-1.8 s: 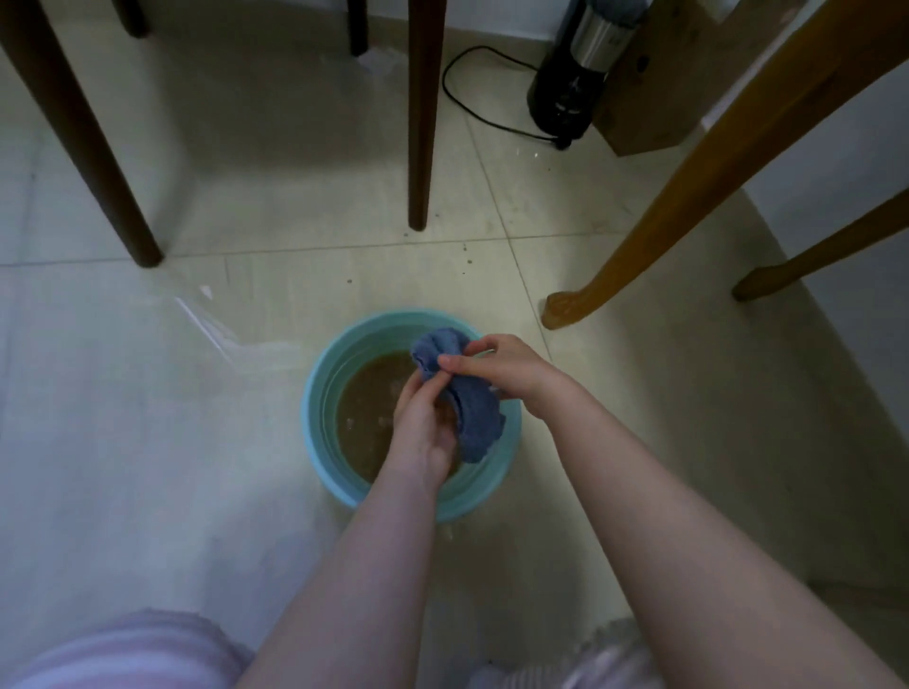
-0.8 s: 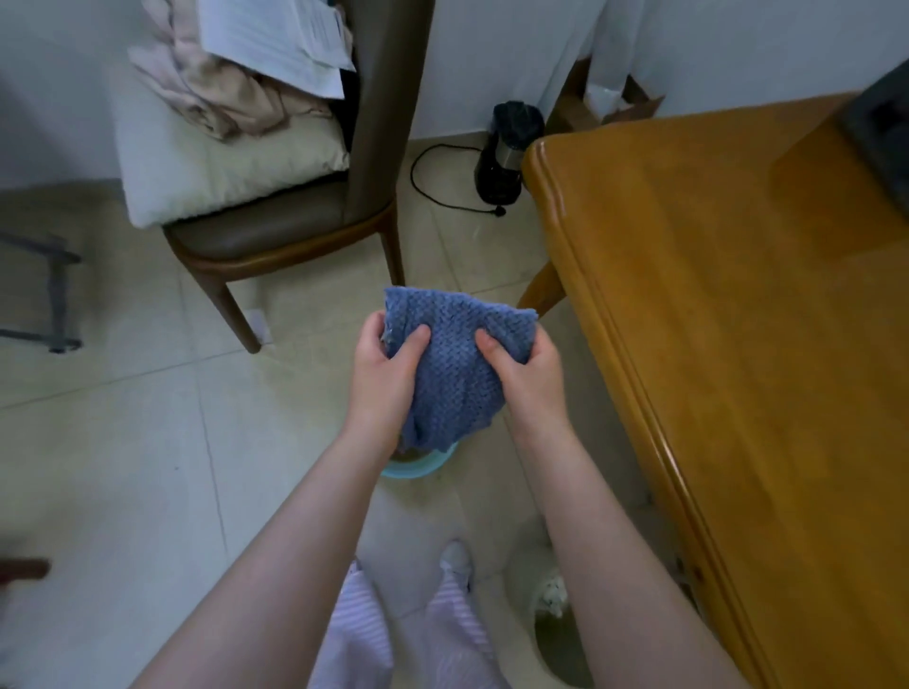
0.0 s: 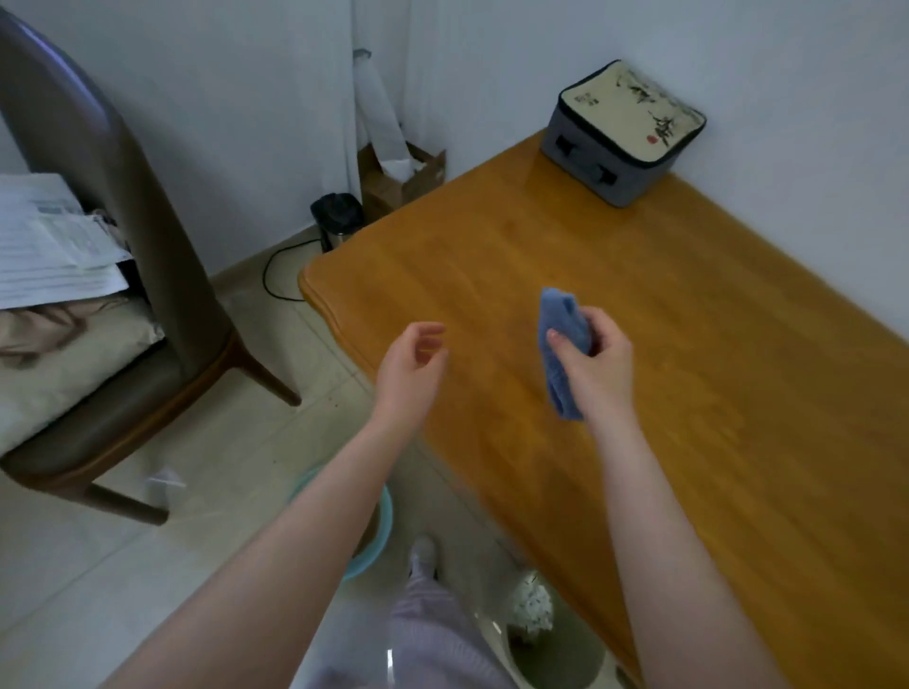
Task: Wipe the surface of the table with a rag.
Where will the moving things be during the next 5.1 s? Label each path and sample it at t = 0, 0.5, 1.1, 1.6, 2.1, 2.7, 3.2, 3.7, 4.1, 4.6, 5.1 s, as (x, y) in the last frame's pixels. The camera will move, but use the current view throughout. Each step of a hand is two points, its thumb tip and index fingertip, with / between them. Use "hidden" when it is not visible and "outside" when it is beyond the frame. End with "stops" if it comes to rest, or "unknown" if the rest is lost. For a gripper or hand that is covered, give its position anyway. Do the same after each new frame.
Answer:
blue woven rag: (562, 352) (523, 372) (489, 332) (531, 227) (525, 182) (405, 245) (426, 358) (520, 315) (588, 239) (567, 250) (483, 340)
left hand: (444, 346)/(445, 327) (457, 338)/(471, 320) (431, 287)/(447, 272) (461, 237)/(472, 213) (463, 205)/(470, 188) (379, 231)/(380, 215) (371, 300)/(376, 278) (463, 296)/(469, 272) (523, 256)/(523, 232) (524, 275)/(524, 250) (474, 314)/(474, 287)
right hand: (552, 334)/(558, 321) (516, 355)/(524, 340) (443, 307)/(476, 292) (498, 204)/(525, 191) (490, 164)/(510, 151) (362, 235)/(378, 211) (377, 346)/(405, 317) (482, 295)/(509, 276) (558, 217)/(578, 204) (535, 231)/(555, 216) (441, 327)/(461, 298)

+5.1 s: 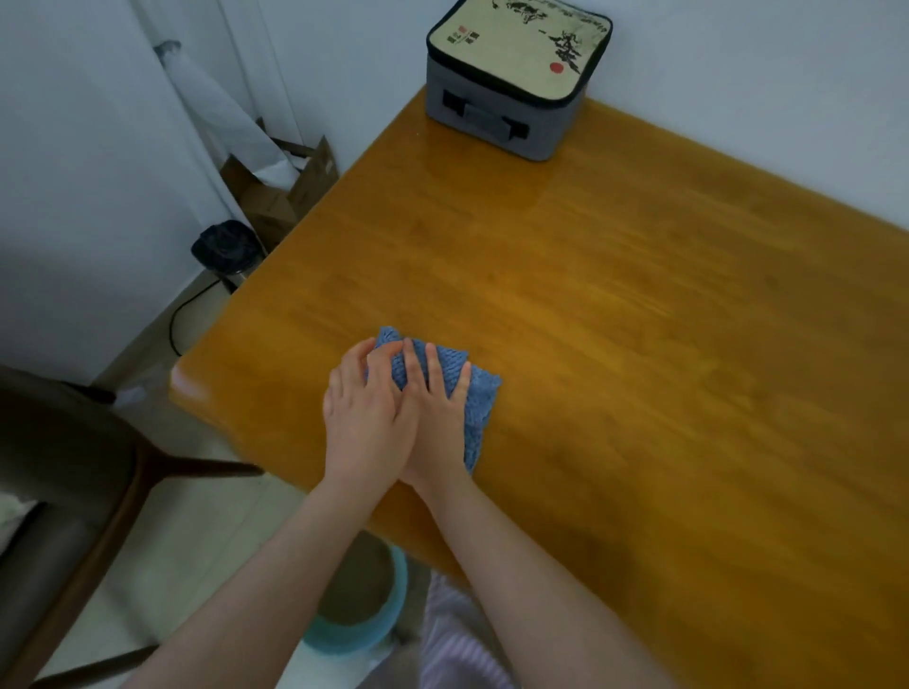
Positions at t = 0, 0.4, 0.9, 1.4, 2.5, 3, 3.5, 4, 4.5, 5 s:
blue woven rag: (429, 398) (457, 489) (564, 490) (636, 315) (635, 197) (599, 344) (582, 555) (686, 566) (720, 382) (728, 224)
left hand: (405, 384)/(393, 344) (414, 464)/(407, 423) (463, 458)/(461, 406) (516, 335)/(512, 294) (555, 266)/(550, 227) (519, 403)/(515, 353) (523, 570)/(519, 507) (602, 549)/(604, 486) (651, 398)/(650, 352) (692, 285)/(688, 248)
right hand: (371, 404)/(385, 353) (387, 506)/(404, 440) (505, 479)/(530, 427) (590, 300)/(608, 268) (595, 183)/(610, 160) (550, 333)/(569, 295) (511, 552)/(534, 487) (625, 547)/(647, 490) (673, 369)/(687, 331) (691, 210)/(705, 184)

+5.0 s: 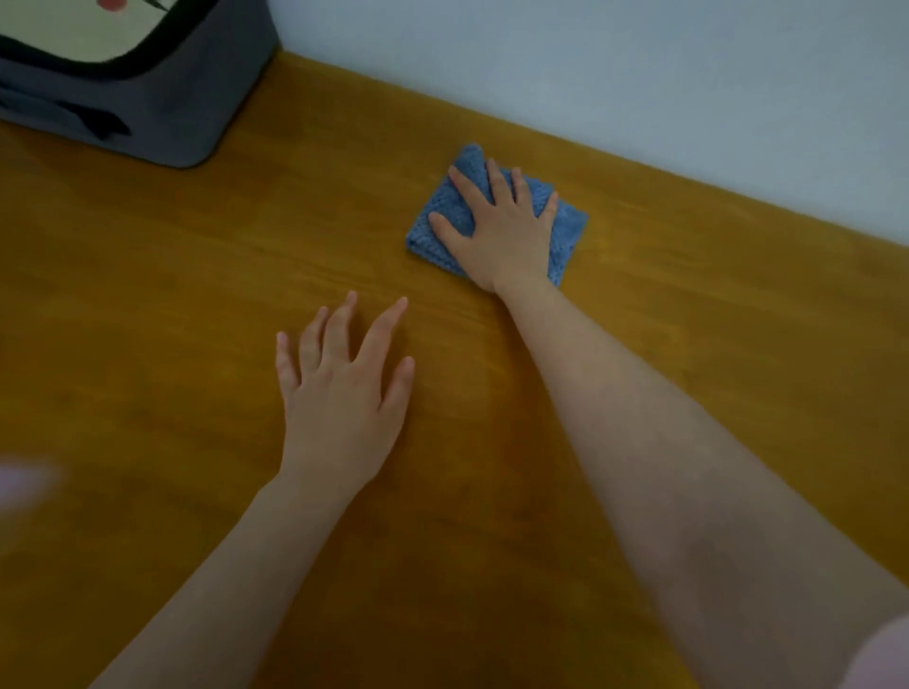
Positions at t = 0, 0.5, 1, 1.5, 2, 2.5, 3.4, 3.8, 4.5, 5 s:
blue woven rag: (496, 223) (540, 189) (581, 274) (527, 438) outside outside outside (657, 629) (633, 409) (643, 241)
left hand: (405, 354)/(396, 289) (445, 326)/(440, 262) (446, 432)/(443, 359) (366, 647)/(362, 544) outside outside outside outside outside (788, 574)/(731, 538)
right hand: (433, 213)/(457, 168) (481, 175)/(505, 138) (519, 261)/(546, 217) (449, 438)/(477, 364) outside/(378, 660) outside outside outside/(572, 597) (595, 459)/(561, 383) (612, 269)/(586, 214)

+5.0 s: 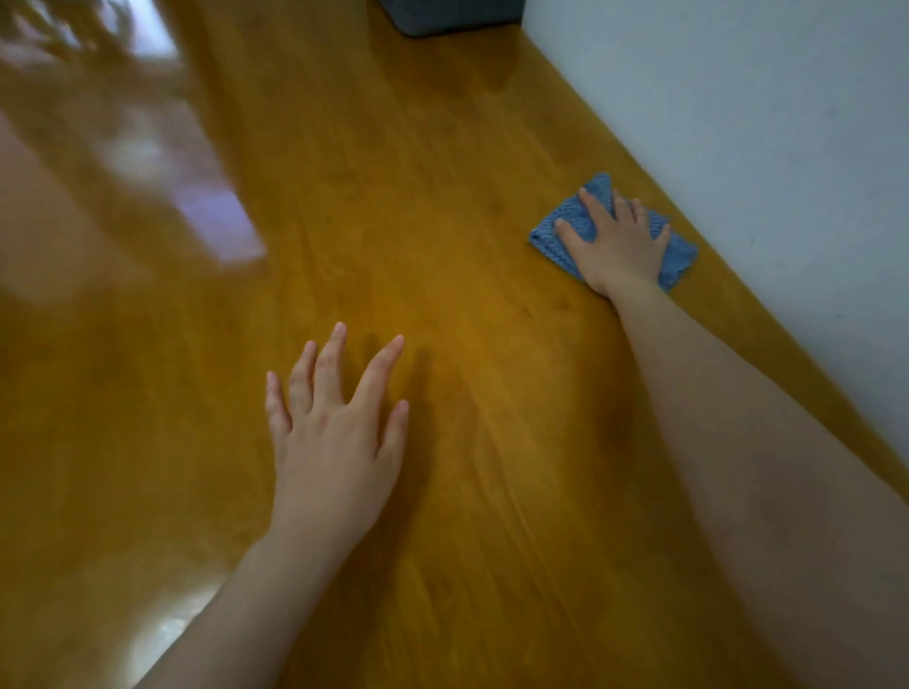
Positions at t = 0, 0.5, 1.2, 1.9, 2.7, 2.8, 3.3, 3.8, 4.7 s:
blue woven rag: (612, 241) (657, 279) (174, 504) outside (692, 450) (715, 439) (802, 442) (839, 554) outside
left hand: (400, 394)/(394, 336) (363, 406)/(356, 342) outside outside (547, 572)/(537, 480) (594, 557)/(585, 465) (668, 588)/(666, 496) outside/(663, 590) outside
right hand: (557, 223)/(586, 193) (607, 248)/(644, 226) (61, 505)/(133, 417) outside/(79, 648) (626, 435)/(647, 376) (649, 421)/(671, 365) (738, 423)/(763, 372) (766, 519)/(806, 464) (469, 659)/(522, 571)

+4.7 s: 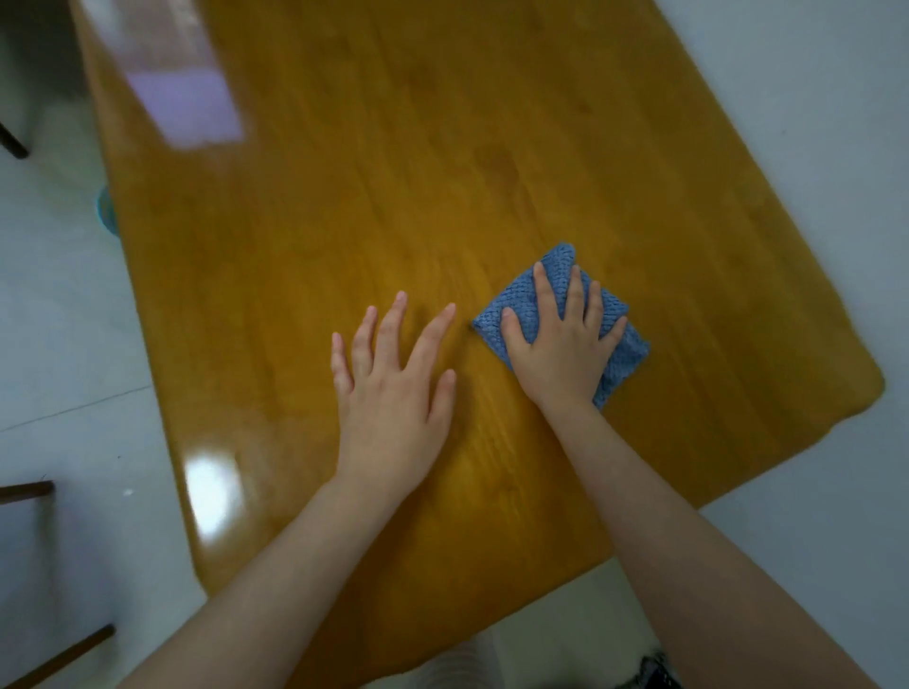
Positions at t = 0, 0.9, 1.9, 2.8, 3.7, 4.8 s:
blue woven rag: (560, 328) (275, 486) (607, 458) (812, 353) (554, 469) (248, 442)
left hand: (448, 365)/(446, 302) (180, 475)/(158, 405) (442, 437)/(428, 372) (677, 384)/(664, 329) (452, 405)/(440, 329) (99, 380)/(123, 301)
right hand: (508, 308)/(544, 265) (174, 527)/(209, 426) (549, 465)/(564, 404) (772, 327)/(803, 298) (526, 439)/(543, 399) (175, 428)/(218, 371)

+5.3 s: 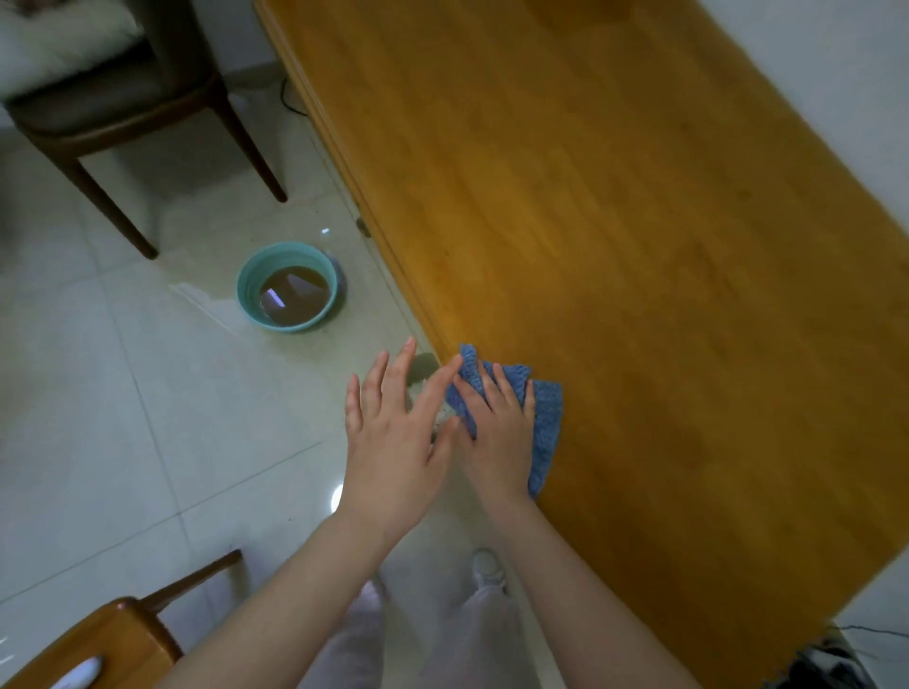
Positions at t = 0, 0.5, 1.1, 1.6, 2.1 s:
blue woven rag: (506, 418) (360, 290) (240, 212) (258, 250) (282, 279)
left hand: (448, 417)/(450, 358) (249, 282)/(249, 232) (193, 189)/(183, 149) (227, 245)/(230, 215) (254, 277)/(256, 253)
right hand: (462, 411)/(461, 372) (335, 306)/(327, 268) (236, 210)/(256, 178) (255, 248)/(260, 241) (289, 279)/(288, 273)

